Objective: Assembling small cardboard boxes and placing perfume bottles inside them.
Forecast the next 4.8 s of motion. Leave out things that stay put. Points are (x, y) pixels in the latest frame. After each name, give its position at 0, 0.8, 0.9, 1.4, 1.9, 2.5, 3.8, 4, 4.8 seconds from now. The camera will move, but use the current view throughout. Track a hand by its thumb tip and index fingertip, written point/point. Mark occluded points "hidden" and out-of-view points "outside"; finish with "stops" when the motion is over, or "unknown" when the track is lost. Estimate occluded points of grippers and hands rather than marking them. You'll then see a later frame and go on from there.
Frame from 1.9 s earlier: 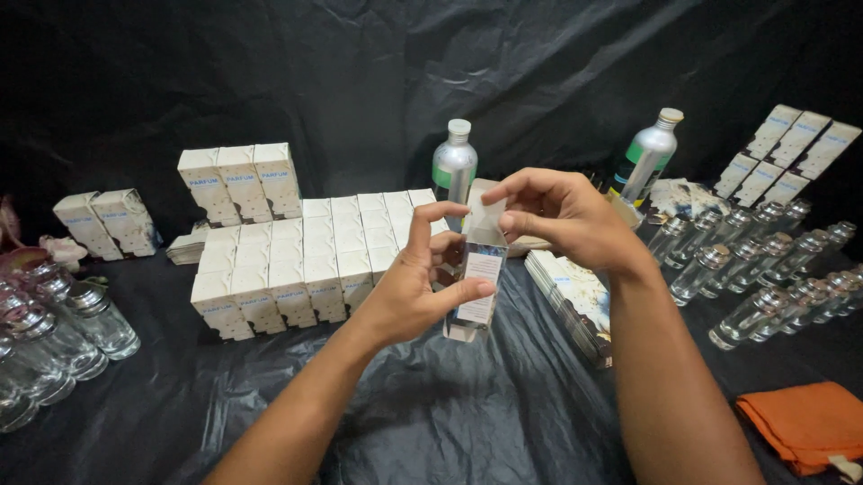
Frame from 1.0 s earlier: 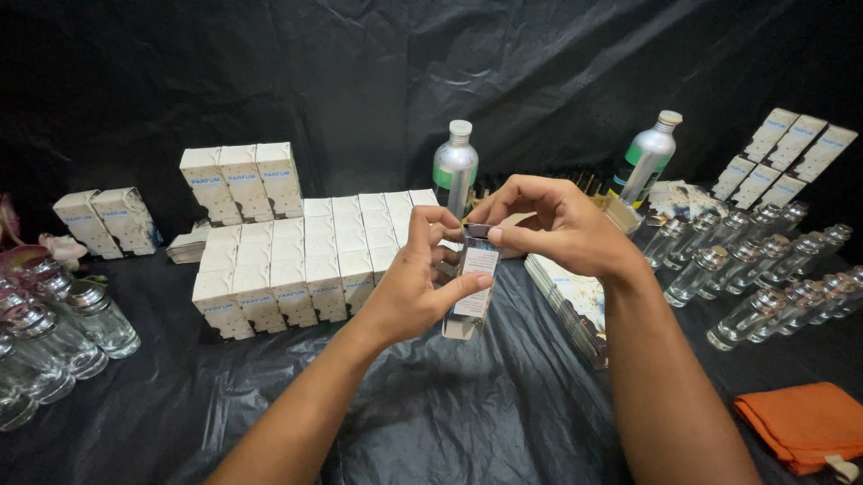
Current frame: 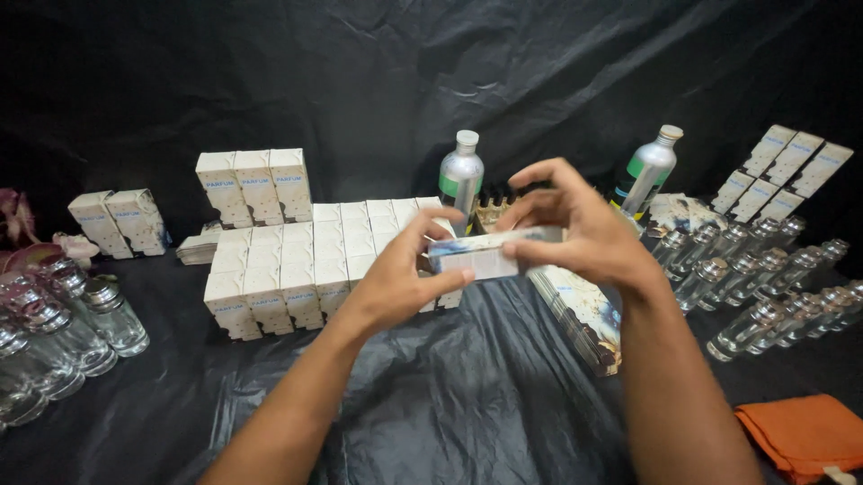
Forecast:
small white printed perfume box: (479, 256) (551, 276) (548, 269) (554, 247) (560, 245) (506, 283) (368, 341) (373, 343) (375, 350)
small amber perfume bottle with black cap: hidden hidden hidden hidden (578, 215) (548, 137) hidden hidden hidden
left hand: (469, 276)/(454, 220) (559, 306)/(537, 270) (557, 296)/(537, 259) (564, 260)/(549, 224) (570, 261)/(553, 224) (516, 312)/(496, 276) (380, 353)/(346, 296) (380, 349)/(354, 303) (380, 353)/(371, 310)
right hand: (505, 262)/(508, 179) (600, 203)/(602, 192) (600, 200)/(601, 194) (591, 209)/(581, 190) (582, 212)/(575, 202) (573, 125)/(568, 101) (401, 280)/(387, 277) (385, 309)/(377, 297) (372, 330)/(356, 286)

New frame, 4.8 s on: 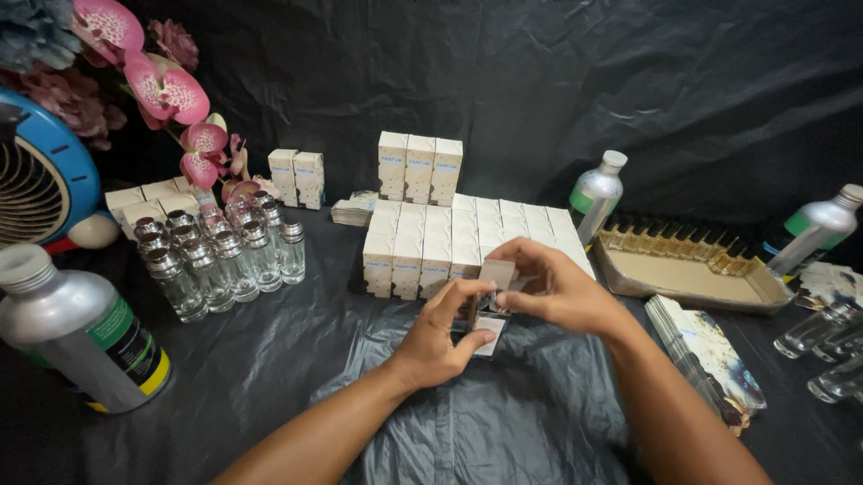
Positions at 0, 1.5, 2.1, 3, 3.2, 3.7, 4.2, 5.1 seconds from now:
left hand: (492, 328)/(495, 287) (496, 325)/(501, 297) (497, 324)/(502, 295) (497, 325)/(504, 298) (497, 325)/(501, 298) (496, 324)/(502, 296) (497, 324)/(501, 295) (493, 325)/(473, 292)
right hand: (491, 305)/(482, 264) (501, 271)/(489, 262) (505, 272)/(490, 264) (503, 269)/(491, 263) (490, 268)/(486, 264) (500, 270)/(491, 262) (500, 289)/(493, 269) (495, 330)/(493, 313)

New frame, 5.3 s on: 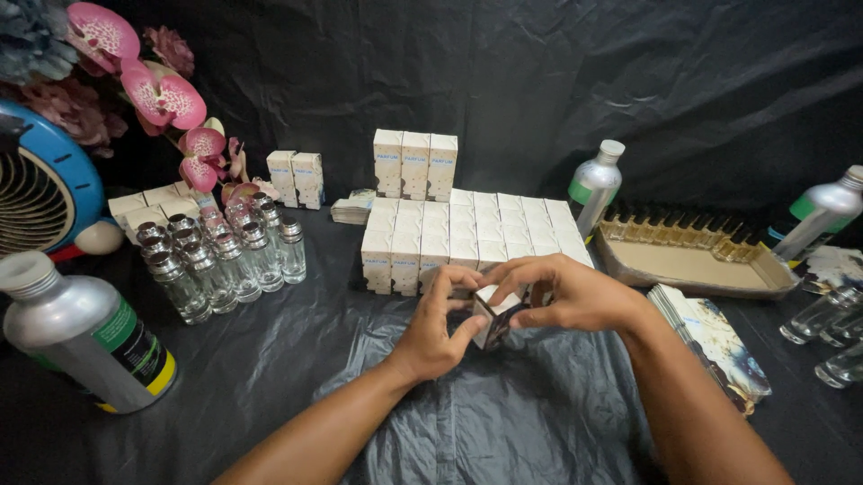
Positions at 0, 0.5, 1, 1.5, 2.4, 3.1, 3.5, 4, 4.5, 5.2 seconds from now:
small white printed perfume box: (495, 315) (494, 320) (509, 257) (476, 160) (464, 166) stops
small white printed perfume box: (721, 345) (721, 345) (721, 345) (721, 345) (721, 345) (721, 345) (721, 345) (724, 343) (769, 278) (620, 250)
left hand: (487, 312)/(471, 287) (501, 337)/(485, 286) (454, 246)/(446, 236) (451, 163)/(454, 137) (453, 158)/(457, 133) (604, 209)/(598, 205) (686, 329)/(679, 315) (682, 337)/(681, 339) (794, 265)/(706, 257) (626, 237)/(612, 233)
right hand: (509, 326)/(489, 308) (507, 331)/(498, 290) (524, 250)/(526, 220) (485, 156)/(483, 133) (478, 155)/(466, 133) (637, 215)/(626, 209) (700, 334)/(723, 330) (704, 354)/(731, 350) (751, 302)/(738, 242) (623, 241)/(646, 174)

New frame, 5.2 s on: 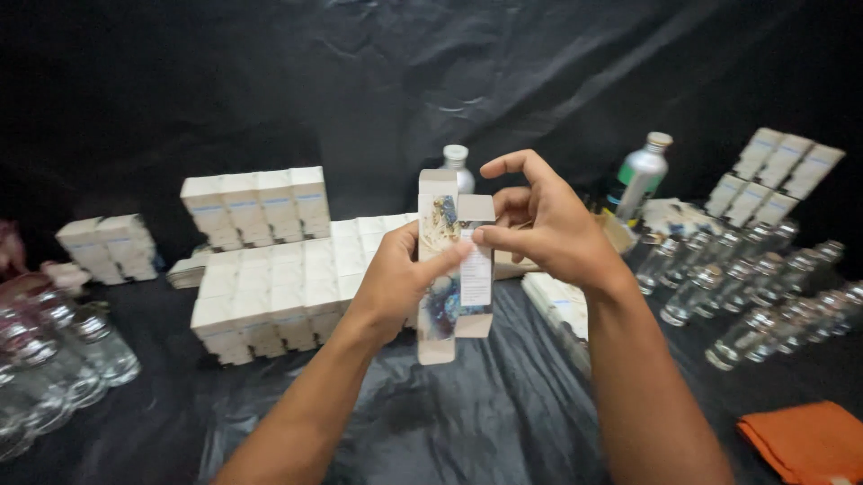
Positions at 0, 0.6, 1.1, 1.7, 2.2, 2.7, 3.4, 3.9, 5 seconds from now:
small white printed perfume box: (454, 267) (380, 261) (331, 247) (333, 259) (350, 269) (347, 266) (337, 286) (345, 258) (325, 260)
left hand: (475, 243)/(464, 240) (389, 227)/(396, 238) (343, 213)/(349, 227) (345, 229)/(350, 240) (365, 237)/(370, 252) (368, 233)/(376, 245) (335, 241)/(326, 203) (356, 260)/(357, 218) (333, 219)/(332, 245)
right hand: (476, 245)/(483, 175) (407, 290)/(416, 275) (382, 272)/(390, 258) (372, 279)/(380, 264) (384, 236)/(394, 234) (382, 235)/(392, 236) (394, 276)/(382, 232) (386, 235)/(391, 223) (361, 298)/(374, 291)

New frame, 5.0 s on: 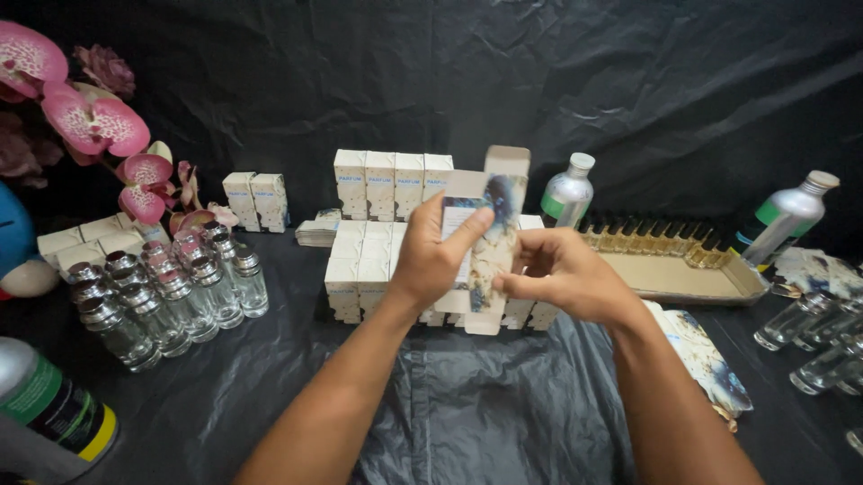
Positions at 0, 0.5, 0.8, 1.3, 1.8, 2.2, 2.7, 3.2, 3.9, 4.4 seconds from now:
small white printed perfume box: (483, 242) (482, 241) (497, 257) (476, 243) (495, 255) (502, 276) (513, 299) (516, 301) stops
left hand: (492, 205)/(487, 230) (491, 201)/(485, 222) (507, 227)/(497, 247) (484, 207)/(481, 232) (501, 242)/(499, 221) (509, 277)/(498, 233) (522, 311)/(518, 259) (527, 312)/(517, 260) stops
right hand: (488, 286)/(501, 282) (494, 283)/(507, 276) (525, 231)/(529, 237) (494, 272)/(501, 268) (521, 242)/(517, 232) (547, 204)/(535, 206) (528, 219)/(523, 220) (531, 230)/(524, 224) (523, 230)/(522, 224) (520, 231)/(521, 227)

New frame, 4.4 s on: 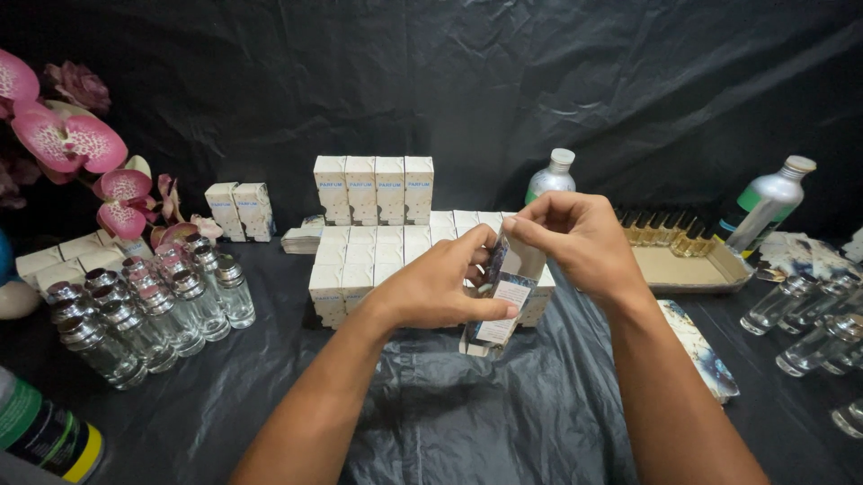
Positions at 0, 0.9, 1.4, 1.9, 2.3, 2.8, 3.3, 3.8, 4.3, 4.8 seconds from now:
small white printed perfume box: (502, 302) (501, 300) (501, 301) (501, 300) (500, 299) (500, 299) (501, 270) (504, 274) (506, 281) (498, 277)
left hand: (513, 314)/(504, 260) (513, 310)/(503, 260) (511, 311)/(504, 261) (513, 311)/(504, 261) (511, 310)/(502, 259) (511, 316)/(509, 259) (511, 283)/(491, 199) (513, 290)/(497, 207) (520, 292)/(522, 237) (505, 283)/(492, 218)
right hand: (501, 229)/(503, 224) (508, 228)/(506, 223) (504, 230)/(503, 226) (507, 230)/(505, 225) (518, 230)/(509, 222) (517, 228)/(510, 215) (533, 213)/(540, 197) (535, 211)/(531, 192) (548, 219)/(546, 167) (520, 232)/(515, 221)

